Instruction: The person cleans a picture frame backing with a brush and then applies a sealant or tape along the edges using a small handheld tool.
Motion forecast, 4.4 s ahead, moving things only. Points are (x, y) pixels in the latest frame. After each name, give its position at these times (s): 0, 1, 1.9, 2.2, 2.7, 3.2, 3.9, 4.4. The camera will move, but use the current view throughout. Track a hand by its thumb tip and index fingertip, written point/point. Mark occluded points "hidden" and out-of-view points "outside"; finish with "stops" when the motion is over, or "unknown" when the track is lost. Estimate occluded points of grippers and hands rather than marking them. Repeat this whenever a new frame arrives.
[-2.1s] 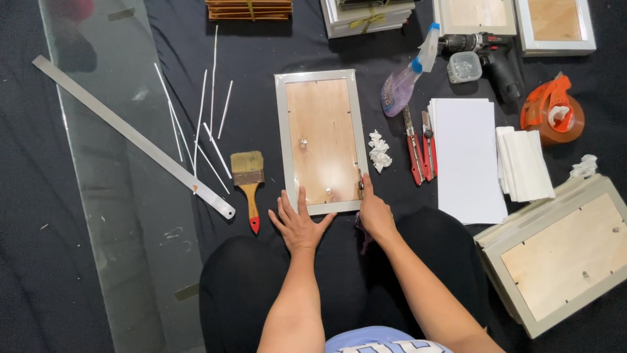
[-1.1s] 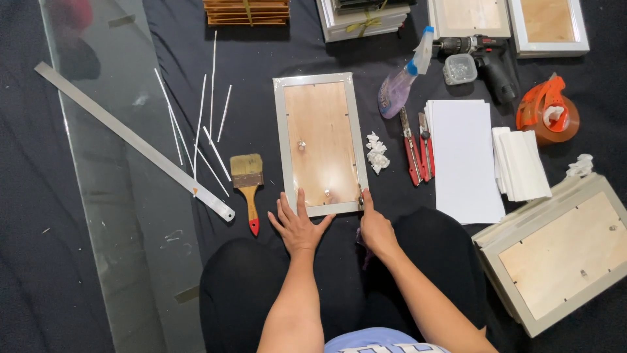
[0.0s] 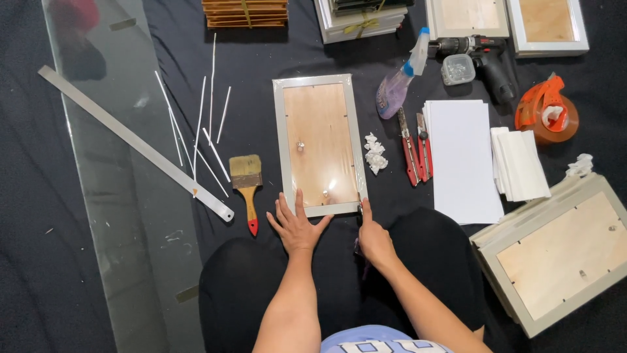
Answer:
red utility knife with purple string: (362, 212) (364, 219) (333, 207) (321, 211) (321, 211) (319, 210) (327, 209) (337, 206)
left hand: (333, 216)/(297, 190) (333, 216)/(298, 189) (303, 211)/(295, 192) (293, 213)/(291, 196) stops
right hand: (367, 229)/(366, 201) (368, 232)/(368, 207) (340, 211)/(337, 203) (324, 215)/(323, 209) (325, 213)/(325, 209) (326, 211)/(323, 209) (334, 209)/(332, 207) (346, 208)/(345, 206)

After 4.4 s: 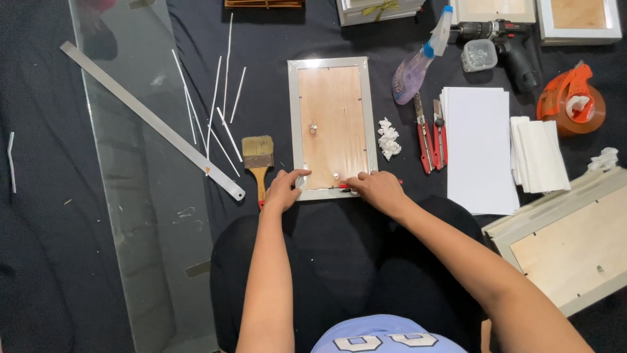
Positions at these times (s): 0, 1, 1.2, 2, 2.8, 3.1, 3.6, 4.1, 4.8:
red utility knife with purple string: (345, 186) (355, 187) (354, 187) (371, 184) (385, 184) (387, 184) (380, 115) (328, 65) (317, 65)
left hand: (300, 190)/(309, 174) (299, 189)/(309, 174) (298, 190)/(308, 174) (299, 190)/(309, 174) (303, 181)/(309, 175) (355, 207)/(353, 175) (351, 201)/(342, 176) stops
right hand: (354, 188)/(353, 186) (365, 191)/(362, 186) (366, 191)/(362, 187) (381, 186)/(379, 185) (396, 187)/(392, 185) (396, 190)/(395, 185) (382, 122)/(379, 114) (332, 63)/(331, 63) (329, 64)/(324, 65)

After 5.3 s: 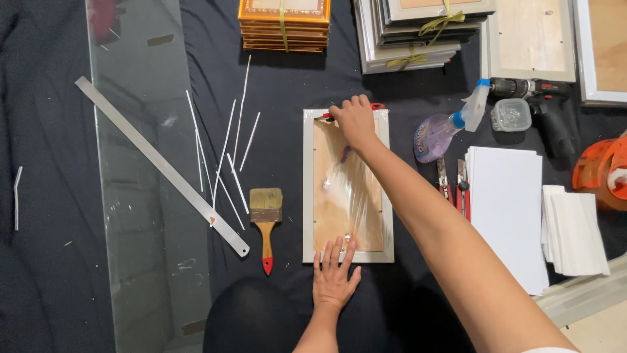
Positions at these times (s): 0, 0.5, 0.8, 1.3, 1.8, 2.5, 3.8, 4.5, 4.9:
red utility knife with purple string: (330, 116) (333, 115) (331, 116) (340, 116) (347, 115) (361, 115) (368, 115) stops
right hand: (350, 114)/(340, 118) (349, 116)/(341, 116) (346, 116)/(340, 118) (354, 114)/(348, 116) (360, 113)/(355, 116) (373, 114)/(365, 115) (377, 113)/(370, 113) stops

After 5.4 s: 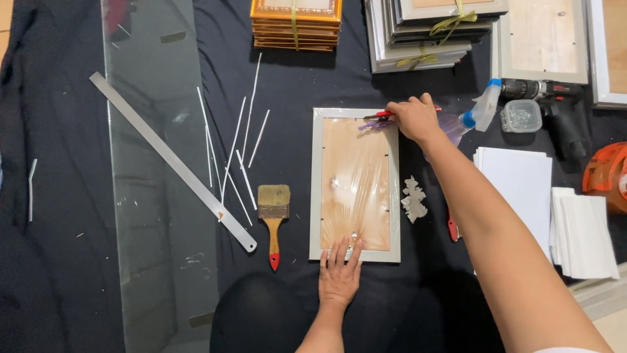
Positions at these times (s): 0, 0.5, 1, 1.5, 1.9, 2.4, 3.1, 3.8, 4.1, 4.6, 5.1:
red utility knife with purple string: (384, 115) (394, 113) (403, 111) (409, 111) (409, 108) (396, 99) (413, 197) (418, 193) stops
clear plastic film sheet: (355, 185) (355, 185) (355, 185) (355, 185) (355, 185) (355, 185) (355, 185) (353, 183) (346, 180) (348, 182) (288, 178)
left hand: (360, 262)/(361, 241) (359, 262)/(361, 241) (360, 262)/(361, 242) (360, 262)/(361, 242) (360, 262)/(361, 241) (359, 262)/(359, 241) (361, 262)/(353, 240) (359, 217)/(351, 203) (338, 215)/(334, 202) (366, 227)/(359, 206) (277, 206)/(267, 184)
right hand: (392, 113)/(392, 113) (404, 110)/(404, 114) (419, 110)/(410, 114) (420, 116)/(414, 120) (421, 109)/(413, 117) (403, 107)/(408, 105) (400, 204)/(416, 193) (408, 199)/(419, 192) (410, 200)/(419, 193) (408, 201)/(419, 193) (411, 196)/(424, 193)

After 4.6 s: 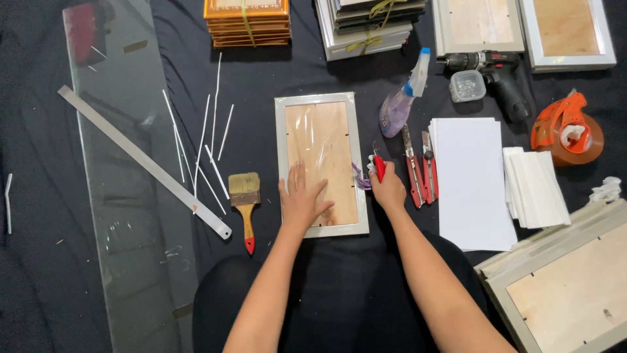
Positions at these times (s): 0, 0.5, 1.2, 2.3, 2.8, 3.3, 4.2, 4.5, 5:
red utility knife with purple string: (380, 167) (381, 165) (389, 166) (368, 187) (363, 210) (334, 213) stops
clear plastic film sheet: (312, 162) (258, 166) (251, 168) (253, 174) stops
left hand: (333, 202)/(325, 183) (249, 193)/(238, 174) (259, 204)/(255, 184) (322, 236)/(316, 223) (318, 242)/(307, 220) (316, 238)/(310, 226) stops
right hand: (371, 173)/(382, 166) (373, 168)/(386, 166) (382, 172)/(386, 168) (363, 191)/(370, 196) (365, 209)/(371, 206) (331, 220)/(340, 211) (329, 218)/(331, 208) (334, 222)/(332, 211) (340, 223)/(333, 211)

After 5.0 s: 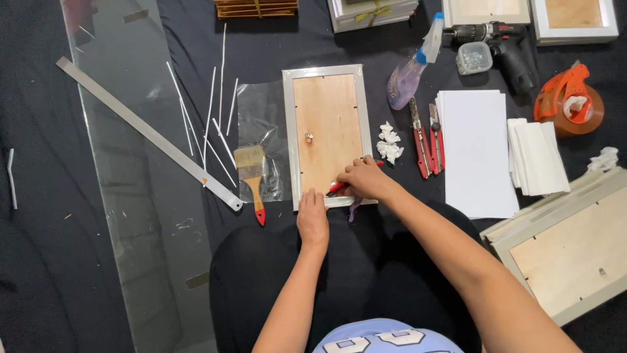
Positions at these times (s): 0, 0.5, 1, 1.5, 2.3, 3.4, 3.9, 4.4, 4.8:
red utility knife with purple string: (339, 185) (337, 195) (334, 201) (371, 176) (357, 187) (356, 174) (355, 174) (361, 169) (375, 174)
left hand: (328, 207)/(320, 196) (328, 208)/(320, 194) (324, 202)/(318, 193) (325, 207)/(319, 190) (341, 210)/(350, 200) (335, 209)/(330, 180) (339, 207)/(328, 180) stops
right hand: (347, 193)/(340, 182) (350, 197)/(347, 194) (350, 205)/(344, 205) (369, 188)/(373, 175) (354, 190)/(354, 187) (349, 178)/(361, 166) (348, 170)/(362, 164) (356, 169)/(363, 164) (371, 163)/(367, 169)

